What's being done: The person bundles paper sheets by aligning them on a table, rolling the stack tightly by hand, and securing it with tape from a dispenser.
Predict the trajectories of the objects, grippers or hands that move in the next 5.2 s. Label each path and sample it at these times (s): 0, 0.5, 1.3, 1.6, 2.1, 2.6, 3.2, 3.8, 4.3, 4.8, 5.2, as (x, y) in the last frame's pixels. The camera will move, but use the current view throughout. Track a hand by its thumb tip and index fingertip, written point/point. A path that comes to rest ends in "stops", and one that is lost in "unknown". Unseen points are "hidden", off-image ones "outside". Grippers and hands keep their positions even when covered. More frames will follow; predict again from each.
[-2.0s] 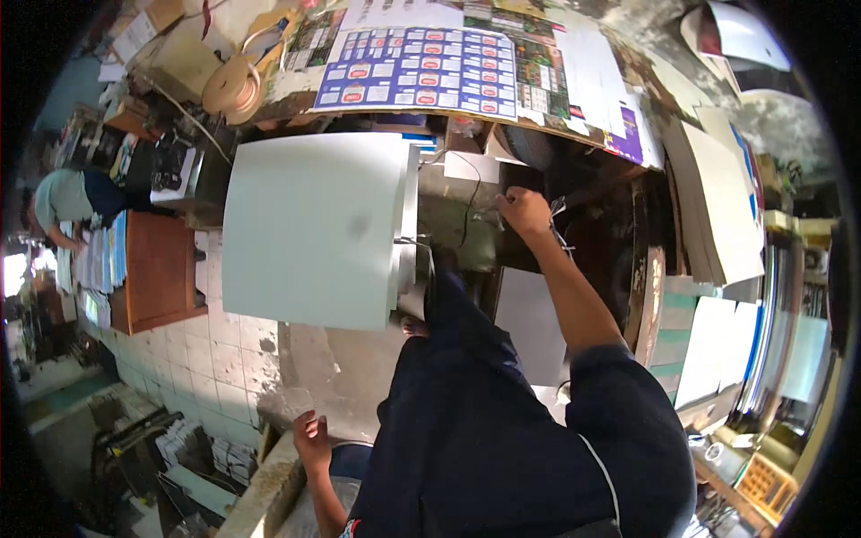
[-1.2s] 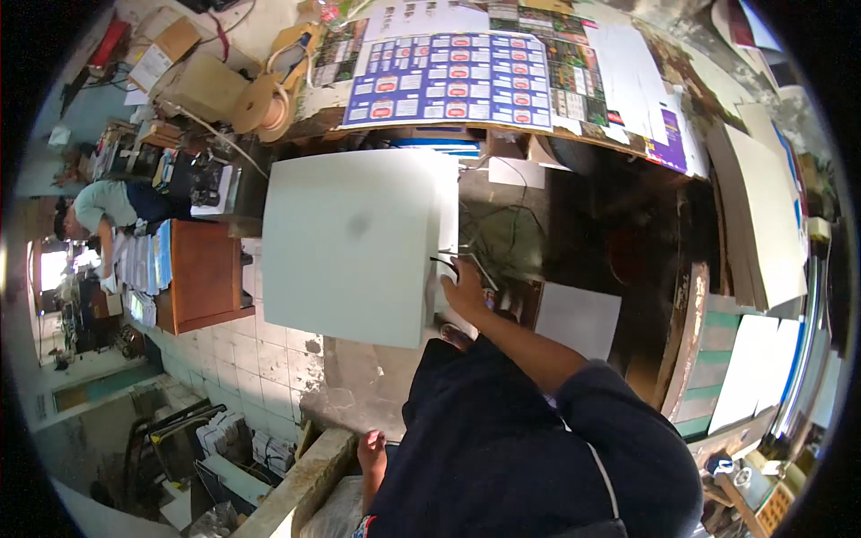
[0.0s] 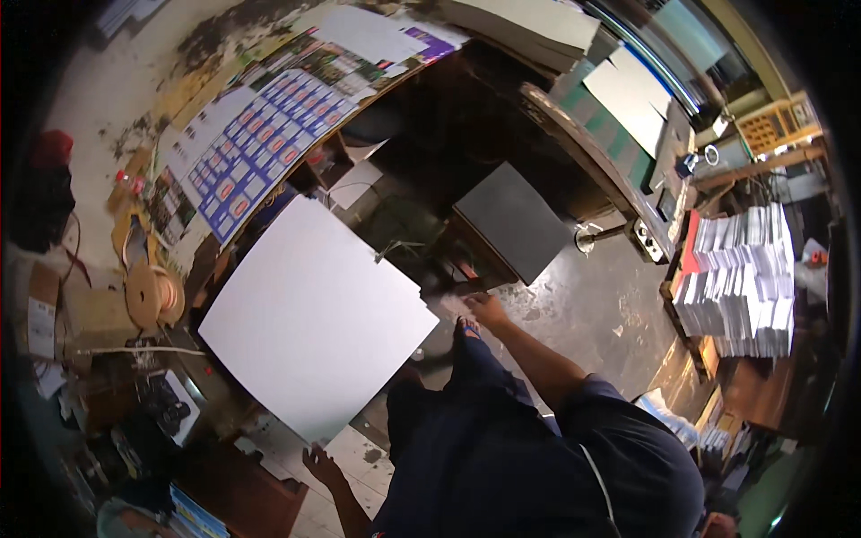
batch of white and beige paper sheets: (312, 320) (312, 320) (312, 320) (312, 320) (312, 320) (309, 325) (312, 324) (298, 351) (287, 326) (318, 365) (318, 362)
left hand: (317, 445)/(307, 448) (420, 481)/(416, 484) (479, 484)/(474, 488) (496, 503)/(494, 505) (471, 501)/(474, 499) (327, 434)/(320, 435) (323, 431)/(317, 435) (337, 415)/(329, 413) (256, 339)/(244, 359) (322, 373)/(309, 392) (321, 368)/(312, 388)
right hand: (467, 299)/(466, 299) (546, 246)/(546, 257) (565, 235)/(560, 250) (572, 251)/(576, 258) (496, 366)/(490, 357) (446, 305)/(447, 296) (429, 299)/(435, 294) (386, 355)/(376, 323) (277, 312)/(298, 281) (341, 352)/(356, 328) (341, 346)/(364, 326)

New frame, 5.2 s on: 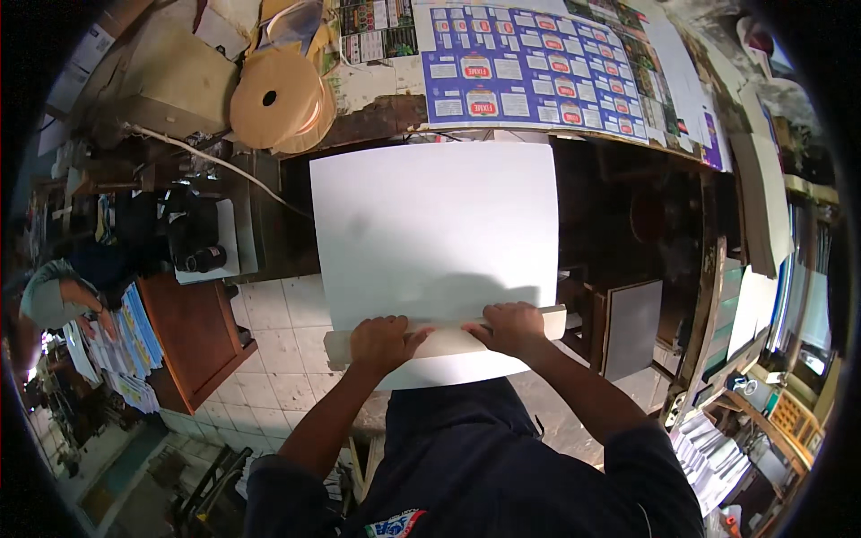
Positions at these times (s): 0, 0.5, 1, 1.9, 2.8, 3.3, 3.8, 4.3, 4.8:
batch of white and beige paper sheets: (447, 338) (452, 333) (423, 308) (425, 286) (430, 287) (422, 287) (431, 282) (432, 290) (426, 286)
left hand: (430, 331)/(399, 336) (432, 332)/(386, 334) (385, 197)/(346, 219) (330, 213)/(325, 203) (329, 209)/(314, 199) (353, 391)/(340, 379) (333, 378)/(331, 370) (423, 384)/(421, 378) (424, 384)/(403, 374)
right hand: (467, 329)/(496, 323) (484, 325)/(522, 313) (431, 191)/(468, 200) (508, 200)/(502, 184) (508, 194)/(517, 172) (523, 373)/(535, 355) (537, 362)/(534, 353) (546, 365)/(553, 356) (446, 376)/(457, 365)

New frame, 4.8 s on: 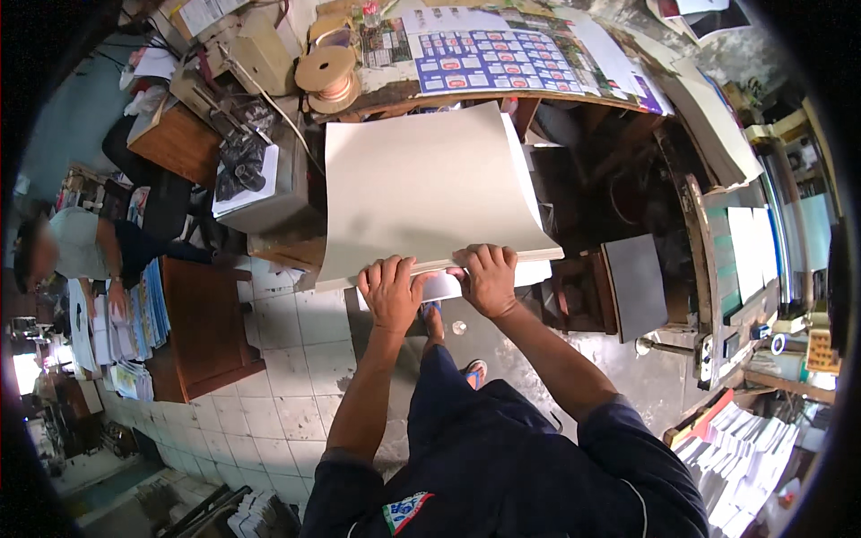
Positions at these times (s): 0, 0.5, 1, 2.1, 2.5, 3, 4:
batch of white and beige paper sheets: (428, 194) (425, 193) (434, 221) (488, 187) (645, 90) (729, 131) outside
left hand: (431, 271)/(411, 260) (431, 287)/(415, 287) (373, 339)/(336, 314) (293, 257)/(325, 263) outside (670, 95)/(634, 101) (505, 2)/(499, 14)
right hand: (452, 269)/(461, 252) (452, 288)/(460, 279) (535, 312)/(552, 284) (610, 192)/(597, 224) (756, 134)/(730, 130) (786, 195)/(766, 188) (639, 33)/(629, 37)

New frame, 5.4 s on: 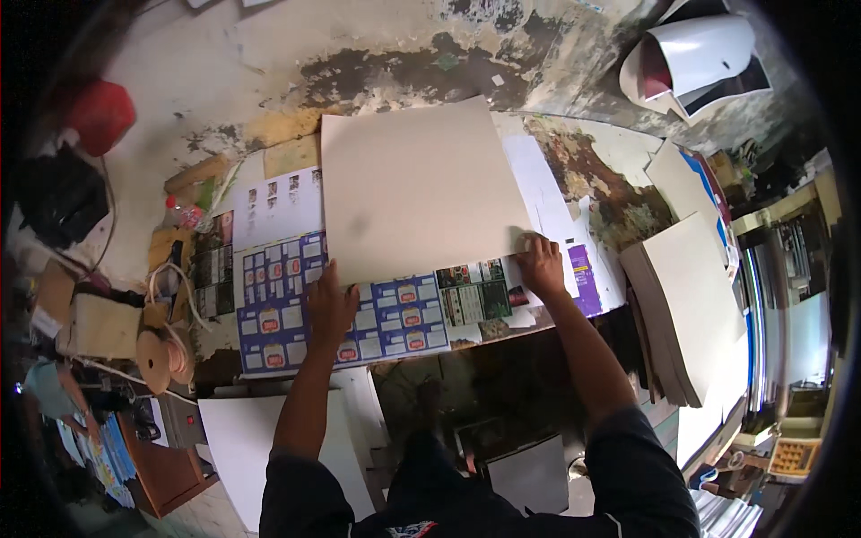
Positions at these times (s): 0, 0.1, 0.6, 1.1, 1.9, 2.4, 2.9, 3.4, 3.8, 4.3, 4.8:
batch of white and beige paper sheets: (420, 192) (412, 196) (399, 218) stops
batch of white and beige paper sheets: (262, 457) (262, 457) (262, 457) (279, 476) (279, 469) (290, 493) (271, 524) (279, 501) (267, 531) (271, 520) outside
left hand: (355, 289)/(332, 259) (353, 297)/(323, 266) (291, 515)/(269, 513) (246, 516)/(239, 513) (274, 506)/(267, 504) (277, 532)/(257, 521) outside (265, 479)/(259, 478) (284, 518)/(273, 517) (284, 505)/(276, 505) (217, 536)/(208, 533)
right hand: (515, 259)/(529, 234) (511, 269)/(532, 241) (435, 495)/(437, 487) (369, 512)/(373, 503) (388, 501)/(398, 491) (392, 509)/(396, 505) outside (291, 484)/(319, 482) (309, 520)/(329, 523) (310, 507)/(334, 510) outside

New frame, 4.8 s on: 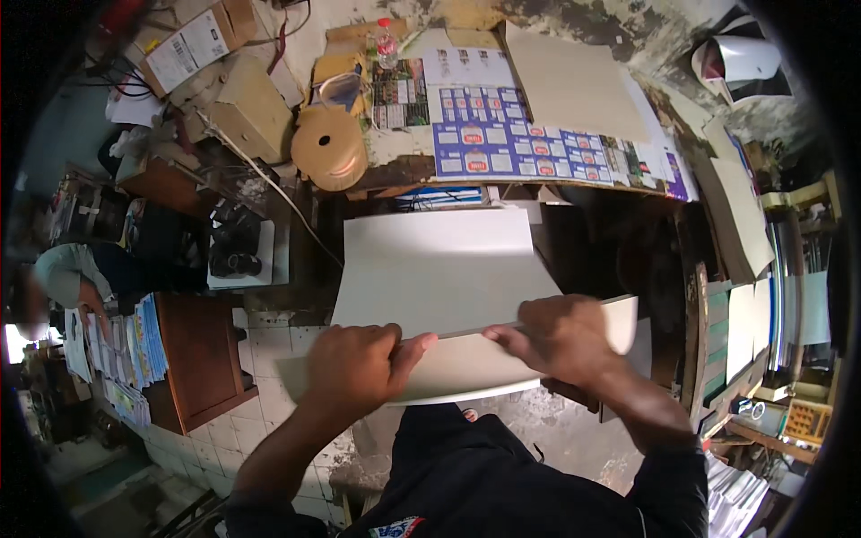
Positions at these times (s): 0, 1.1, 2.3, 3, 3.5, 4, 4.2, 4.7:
batch of white and beige paper sheets: (460, 358) (426, 312) (427, 302) (427, 322) (430, 328) (437, 331) (436, 345) (435, 320)
left hand: (427, 340)/(385, 357) (322, 240)/(331, 251) (352, 264)/(347, 248) (361, 420)/(343, 399) (343, 409)/(338, 401) (427, 410)/(425, 401) (423, 409)/(420, 401) (428, 402)/(413, 395)
right hand: (488, 337)/(532, 330) (527, 236)/(513, 234) (493, 267)/(490, 231) (519, 404)/(531, 380) (530, 389)/(528, 377) (531, 388)/(544, 377) (467, 411)/(482, 394) (452, 400)/(463, 388)

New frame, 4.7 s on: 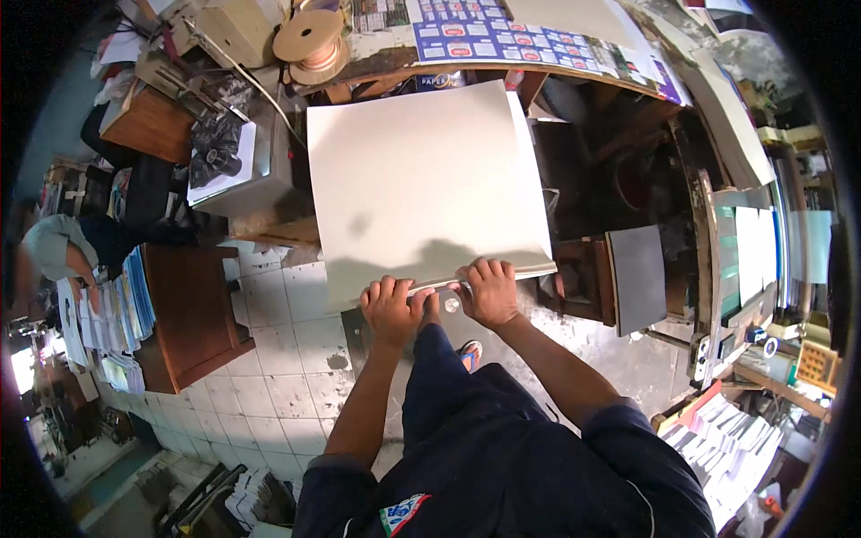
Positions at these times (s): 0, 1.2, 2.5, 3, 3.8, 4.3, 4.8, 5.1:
batch of white and beige paper sheets: (428, 191) (438, 223) (757, 73) outside outside outside outside outside
left hand: (428, 288)/(409, 282) (325, 312)/(339, 324) (612, 2)/(571, 14) outside (519, 31)/(495, 3) (521, 31)/(495, 1) (453, 231)/(410, 232) (443, 262)/(406, 258)
right hand: (454, 285)/(466, 271) (532, 279)/(530, 297) (790, 148)/(773, 141) (694, 10)/(682, 12) (624, 57)/(625, 32) (623, 58)/(633, 33) (596, 209)/(594, 202) (534, 248)/(534, 237)

